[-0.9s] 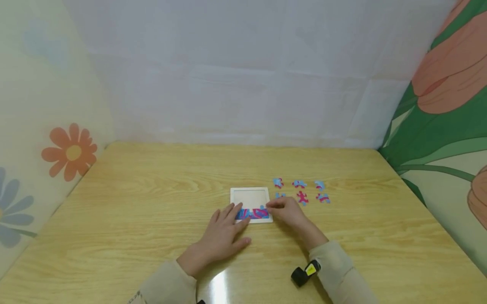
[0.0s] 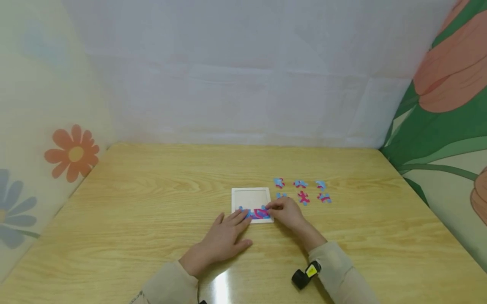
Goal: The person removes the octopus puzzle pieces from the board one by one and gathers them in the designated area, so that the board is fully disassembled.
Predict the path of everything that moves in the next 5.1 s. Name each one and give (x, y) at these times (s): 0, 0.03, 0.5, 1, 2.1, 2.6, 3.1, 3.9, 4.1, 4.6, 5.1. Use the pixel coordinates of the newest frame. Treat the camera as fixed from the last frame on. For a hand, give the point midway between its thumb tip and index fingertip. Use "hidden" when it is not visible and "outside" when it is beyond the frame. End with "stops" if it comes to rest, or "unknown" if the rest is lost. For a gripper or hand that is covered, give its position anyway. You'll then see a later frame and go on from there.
blue and magenta puzzle piece: (264, 213) (264, 213) (265, 212) (265, 212) (266, 208) (273, 203) (289, 201) (315, 203) (323, 204) (333, 209) (333, 213)
right hand: (251, 208) (251, 208) (251, 207) (251, 207) (254, 202) (260, 198) (275, 195) (301, 197) (308, 198) (318, 204) (319, 207)

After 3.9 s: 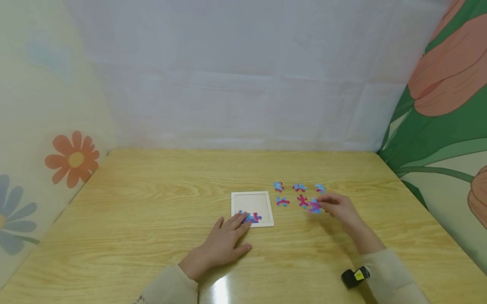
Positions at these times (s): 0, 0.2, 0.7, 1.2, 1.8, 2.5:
blue and magenta puzzle piece: (315, 206) (322, 207) (333, 212) (333, 216) stops
right hand: (301, 200) (307, 201) (318, 207) (319, 210) (317, 212) unknown

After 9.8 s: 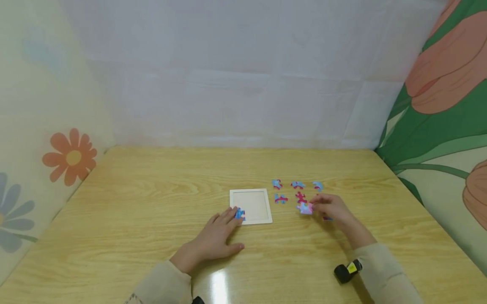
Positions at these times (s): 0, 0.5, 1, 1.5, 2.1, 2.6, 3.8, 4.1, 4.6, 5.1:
right hand: (294, 203) (296, 205) (294, 207) (295, 208) (294, 207) (293, 203) (240, 202) (232, 206) (228, 209) (227, 211)

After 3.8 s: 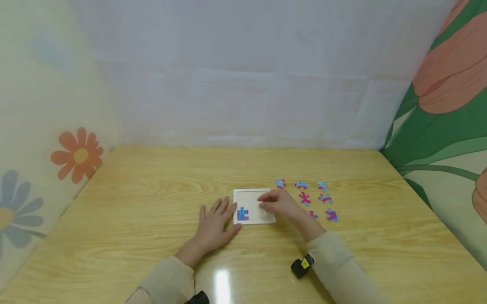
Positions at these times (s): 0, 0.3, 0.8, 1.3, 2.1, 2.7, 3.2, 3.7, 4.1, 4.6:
blue and purple puzzle piece: (243, 215) (243, 215) (243, 215) (242, 214) (243, 213) (244, 213) (253, 207) (273, 205) (284, 202) (289, 205)
right hand: (244, 201) (236, 206) (232, 208) (231, 210) (232, 210) (232, 209) (241, 203) (261, 200) (271, 198) (275, 202)

